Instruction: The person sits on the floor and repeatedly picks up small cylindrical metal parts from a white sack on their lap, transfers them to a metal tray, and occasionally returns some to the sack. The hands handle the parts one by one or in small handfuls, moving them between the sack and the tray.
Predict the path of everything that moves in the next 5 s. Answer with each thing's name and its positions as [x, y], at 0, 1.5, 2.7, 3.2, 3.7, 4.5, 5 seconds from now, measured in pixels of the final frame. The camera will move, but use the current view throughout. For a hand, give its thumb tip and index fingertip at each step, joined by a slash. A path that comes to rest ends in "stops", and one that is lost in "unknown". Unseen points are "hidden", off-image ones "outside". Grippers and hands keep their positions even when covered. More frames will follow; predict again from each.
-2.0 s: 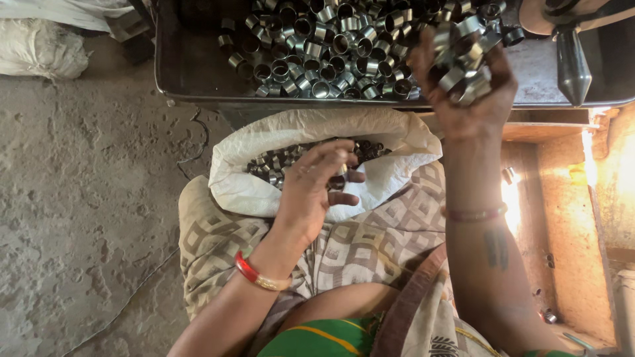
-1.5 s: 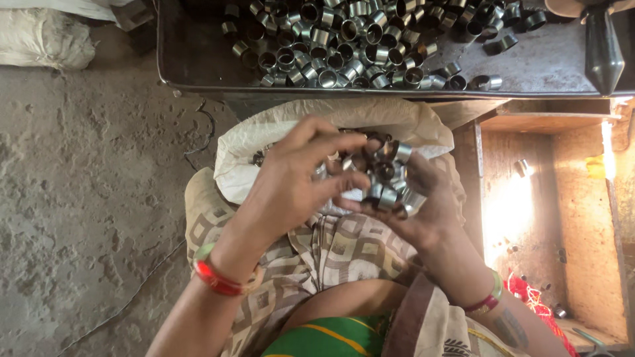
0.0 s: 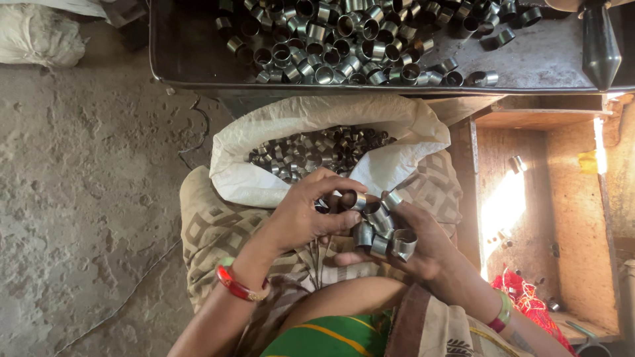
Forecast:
handful of metal rings: [379, 226] [379, 209] [326, 165] hidden hidden hidden hidden
few metal rings: hidden [414, 162] [431, 176] [408, 174] [357, 192] [318, 162] [309, 170]
left hand: [359, 222]/[363, 190] [353, 185]/[379, 191] [310, 133]/[333, 147] [315, 147]/[319, 157] [336, 172]/[360, 177] [334, 167]/[317, 141] [316, 173]/[309, 158]
right hand: [398, 202]/[385, 207] [415, 150]/[404, 166] [433, 152]/[431, 165] [418, 150]/[395, 146] [381, 175]/[363, 152] [484, 126]/[470, 114] [445, 61]/[476, 31]

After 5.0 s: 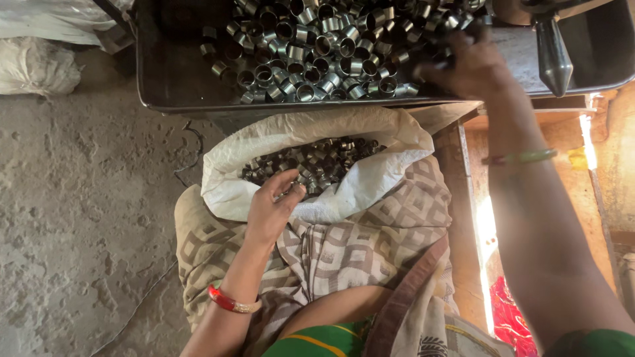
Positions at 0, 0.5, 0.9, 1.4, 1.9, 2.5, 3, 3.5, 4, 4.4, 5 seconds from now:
handful of metal rings: [442, 58] [463, 51] [337, 189] [329, 200] [308, 174] [295, 189] hidden hidden hidden hidden hidden
handful of metal rings: hidden hidden hidden hidden hidden [399, 63] [424, 89] [335, 203] [349, 221] [347, 222] hidden
left hand: [302, 188]/[296, 173] [305, 186]/[309, 175] [312, 160]/[342, 167] [318, 181]/[345, 166] [310, 183]/[301, 147] [303, 191]/[295, 177] [309, 160]/[334, 160] [311, 169]/[339, 166] [348, 204]/[369, 194] [348, 198]/[363, 194] [305, 155]/[301, 154]
right hand: [422, 72]/[450, 41] [450, 60]/[458, 43] [347, 190]/[338, 164] [455, 79]/[442, 79] [424, 52]/[467, 11] [383, 87]/[403, 39] [420, 94]/[412, 70] [355, 183]/[339, 159] [371, 197]/[361, 178] [374, 194]/[369, 175] [611, 124]/[574, 129]

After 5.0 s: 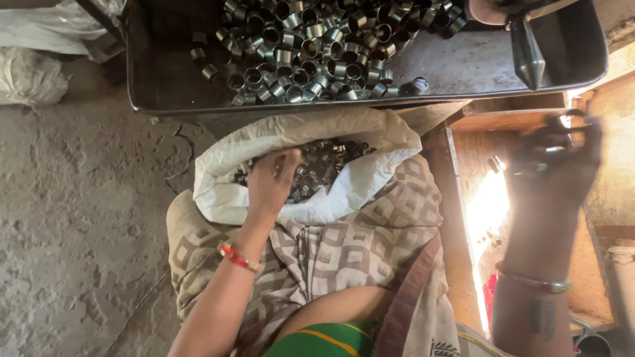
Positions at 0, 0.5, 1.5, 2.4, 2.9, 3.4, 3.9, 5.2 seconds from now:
handful of metal rings: hidden hidden [218, 48] [230, 46] [320, 157] [323, 169] [310, 171] hidden
few metal rings: hidden hidden hidden [420, 56] [444, 61] [366, 141] [444, 113] hidden
left hand: [297, 150]/[294, 150] [256, 104]/[248, 99] [256, 63]/[219, 40] [217, 38]/[219, 22] [299, 137]/[316, 130] [306, 150]/[322, 145] [299, 159]/[312, 142] [258, 94]/[224, 55]
right hand: [597, 115]/[561, 120] outside [562, 31]/[569, 30] [411, 61]/[414, 50] [447, 52]/[446, 40] [344, 117]/[340, 118] [443, 79]/[445, 82] [387, 77]/[391, 53]

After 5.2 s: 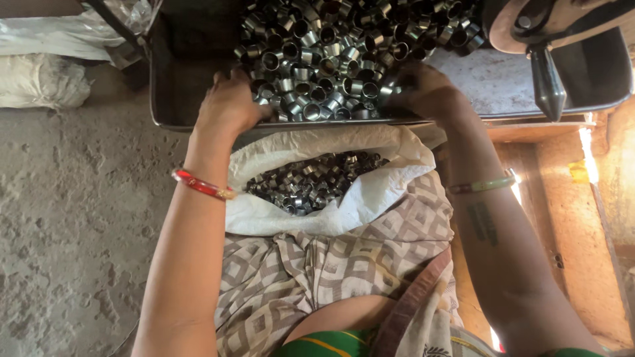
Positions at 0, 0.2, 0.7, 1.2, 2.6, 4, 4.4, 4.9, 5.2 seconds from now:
handful of metal rings: [253, 91] [241, 86] [281, 149] [309, 190] hidden hidden hidden hidden hidden
handful of metal rings: [399, 89] [422, 89] [405, 128] [354, 169] [476, 137] hidden hidden hidden hidden
left hand: [270, 114]/[239, 77] [258, 99]/[236, 76] [272, 125]/[293, 124] [295, 175]/[319, 174] [312, 177]/[303, 176] [301, 155]/[318, 147] [303, 172]/[318, 162] [305, 150]/[298, 147] [291, 120]/[271, 88]
right hand: [396, 99]/[399, 75] [421, 73]/[424, 65] [420, 134]/[398, 122] [352, 177]/[348, 170] [482, 109]/[472, 97] [352, 118]/[343, 118] [344, 133]/[333, 127] [390, 92]/[411, 74] [393, 101]/[403, 83]

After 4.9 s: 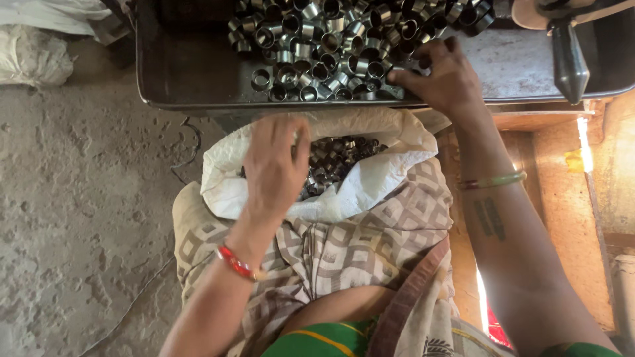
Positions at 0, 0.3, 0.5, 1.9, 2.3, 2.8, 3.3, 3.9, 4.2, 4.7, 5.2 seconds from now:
handful of metal rings: hidden hidden hidden hidden [280, 70] [268, 66] [326, 160] [325, 179] [327, 178] hidden hidden
handful of metal rings: hidden hidden hidden hidden [387, 53] [419, 49] [388, 122] [362, 168] [364, 165] [379, 167] [376, 179]
left hand: [307, 131]/[300, 127] [292, 101]/[271, 65] [269, 85]/[270, 64] [319, 160]/[319, 145] [297, 96]/[285, 67] [264, 56]/[271, 45] [317, 134]/[334, 126] [333, 174]/[337, 159] [337, 181]/[337, 158] [317, 140]/[316, 128] [308, 82]/[306, 51]
right hand: [396, 73]/[418, 54] [398, 84]/[408, 64] [405, 75]/[415, 55] [378, 78]/[401, 47] [363, 97]/[380, 34] [422, 45]/[421, 30] [401, 108]/[379, 104] [374, 160]/[358, 157] [375, 159]/[362, 156] [396, 160]/[369, 148] [386, 171]/[373, 156]

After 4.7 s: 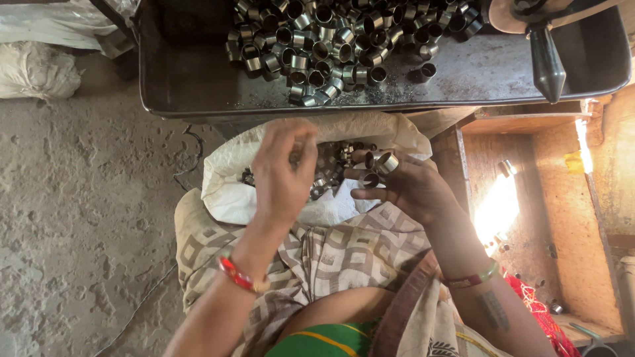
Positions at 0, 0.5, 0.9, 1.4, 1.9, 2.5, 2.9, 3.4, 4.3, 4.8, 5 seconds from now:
handful of metal rings: [377, 167] [375, 178] [370, 169] [362, 172] [365, 171] [357, 184] [369, 182] [414, 186] [372, 170] [363, 178] [364, 177]
handful of metal rings: hidden [300, 66] [284, 70] [324, 163] [314, 175] [329, 192] [314, 183] hidden hidden hidden hidden
handful of metal rings: hidden hidden hidden hidden hidden hidden hidden [240, 73] [319, 186] [324, 194] [326, 193]
left hand: [316, 141]/[315, 129] [308, 86]/[306, 56] [287, 77]/[287, 55] [319, 172]/[325, 143] [305, 188]/[313, 151] [323, 178]/[335, 176] [324, 175]/[318, 162] [265, 87]/[244, 59] [316, 163]/[331, 157] [313, 166]/[336, 163] [310, 164]/[335, 163]
right hand: [393, 159]/[367, 149] [384, 170]/[372, 156] [390, 163]/[363, 146] [377, 166]/[353, 150] [379, 177]/[358, 150] [357, 185]/[346, 164] [371, 171]/[356, 157] [418, 154]/[396, 160] [373, 185]/[370, 142] [355, 192]/[359, 141] [349, 187]/[354, 143]

